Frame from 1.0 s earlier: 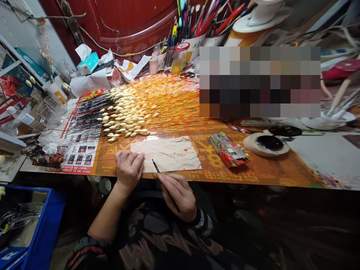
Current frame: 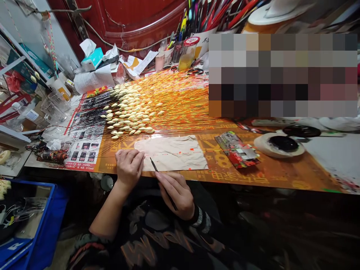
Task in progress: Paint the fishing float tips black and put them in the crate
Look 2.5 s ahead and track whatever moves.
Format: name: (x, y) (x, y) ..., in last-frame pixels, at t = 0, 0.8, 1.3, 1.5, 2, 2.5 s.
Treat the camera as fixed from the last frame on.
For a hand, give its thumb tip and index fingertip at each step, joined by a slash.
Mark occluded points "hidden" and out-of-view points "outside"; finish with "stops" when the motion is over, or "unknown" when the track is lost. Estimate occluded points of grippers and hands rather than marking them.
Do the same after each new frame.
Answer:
thin black paintbrush: (163, 182) (161, 183) (157, 182) (156, 181) (155, 182) (154, 181)
right hand: (162, 184)/(159, 175) (159, 184)/(155, 175) (157, 183)/(151, 173) (156, 183)/(151, 173) (155, 184)/(149, 174) (154, 182)/(148, 173)

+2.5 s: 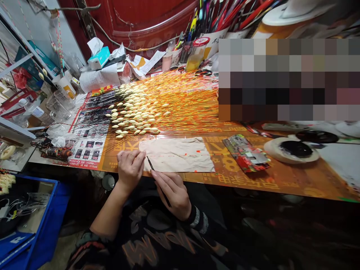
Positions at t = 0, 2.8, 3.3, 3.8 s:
thin black paintbrush: (159, 181) hidden hidden (167, 197)
cream-bodied fishing float with thin striped tip: (126, 154) outside outside hidden
left hand: (143, 159)/(146, 152) outside outside (0, 209)/outside

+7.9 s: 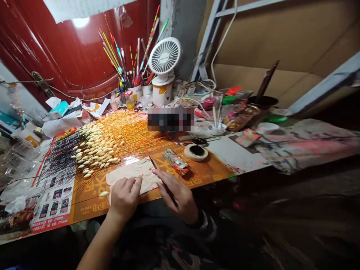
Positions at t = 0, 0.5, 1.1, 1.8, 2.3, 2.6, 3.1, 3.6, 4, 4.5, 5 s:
thin black paintbrush: (164, 183) (243, 172) (231, 149) (236, 159) (241, 157) (249, 162) (200, 189) (197, 188) (195, 191) (191, 191) (187, 193)
left hand: (137, 184)/(142, 176) (145, 176)/(147, 171) stops
right hand: (161, 185)/(156, 172) (229, 166)/(221, 158) (221, 145)/(214, 148) (223, 154)/(216, 153) (227, 152)/(217, 151) (241, 156)/(228, 156) (194, 187)/(191, 177) (190, 186)/(188, 176) (188, 189)/(186, 180) (185, 188)/(181, 179) (182, 192)/(178, 183)

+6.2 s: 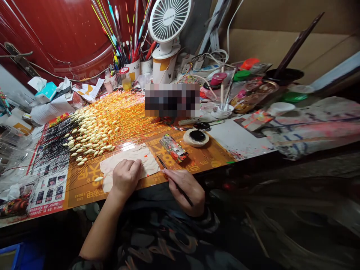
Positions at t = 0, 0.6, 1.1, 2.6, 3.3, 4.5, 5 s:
thin black paintbrush: (174, 181) (170, 184) (168, 187) (162, 188) (161, 192) (155, 194) (154, 191)
left hand: (140, 165)/(141, 163) (140, 165)/(141, 163) (141, 165)/(142, 163) (141, 166)/(142, 164) (127, 172)/(129, 166) (124, 174)/(126, 169) (124, 174)/(126, 170)
right hand: (170, 181)/(167, 173) (167, 183)/(162, 174) (165, 186)/(160, 177) (160, 187)/(154, 178) (158, 191)/(153, 183) (153, 193)/(147, 184) (152, 193)/(145, 183)

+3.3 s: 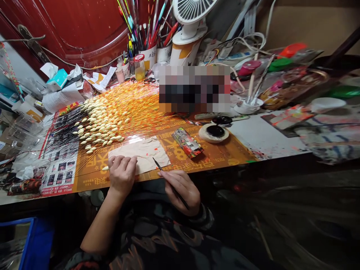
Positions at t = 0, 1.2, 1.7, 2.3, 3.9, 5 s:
thin black paintbrush: (170, 184) (163, 185) (162, 183) (276, 159) hidden (160, 186)
right hand: (166, 182)/(163, 174) (161, 185)/(156, 175) (160, 184)/(154, 174) (260, 149)/(248, 142) unknown

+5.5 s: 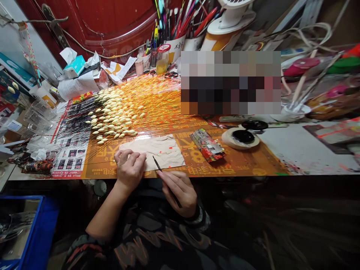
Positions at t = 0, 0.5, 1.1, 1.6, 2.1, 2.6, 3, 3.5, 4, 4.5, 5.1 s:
thin black paintbrush: (166, 182) (165, 186) (161, 183) (158, 184) (157, 184) (153, 184) (153, 186) (148, 184) (148, 186) (145, 185) (143, 187)
cream-bodied fishing float with thin striped tip: (120, 156) (120, 156) (119, 156) (112, 159) (112, 159) (112, 159) (110, 160) (108, 161) (108, 162) stops
left hand: (145, 158)/(146, 154) (145, 158)/(146, 155) (145, 158)/(146, 155) (135, 161)/(137, 156) (135, 161)/(137, 157) (135, 161)/(137, 157) (133, 162)/(134, 156) (129, 163)/(131, 157) (129, 163)/(130, 157) (129, 163)/(130, 158) (126, 163)/(127, 158)
right hand: (165, 183)/(160, 174) (162, 185)/(158, 176) (159, 184)/(155, 175) (156, 185)/(151, 177) (156, 184)/(151, 176) (152, 184)/(146, 177) (152, 185)/(146, 178) (148, 185)/(141, 177) (148, 186)/(141, 179) (145, 185)/(138, 178) (143, 186)/(136, 179)

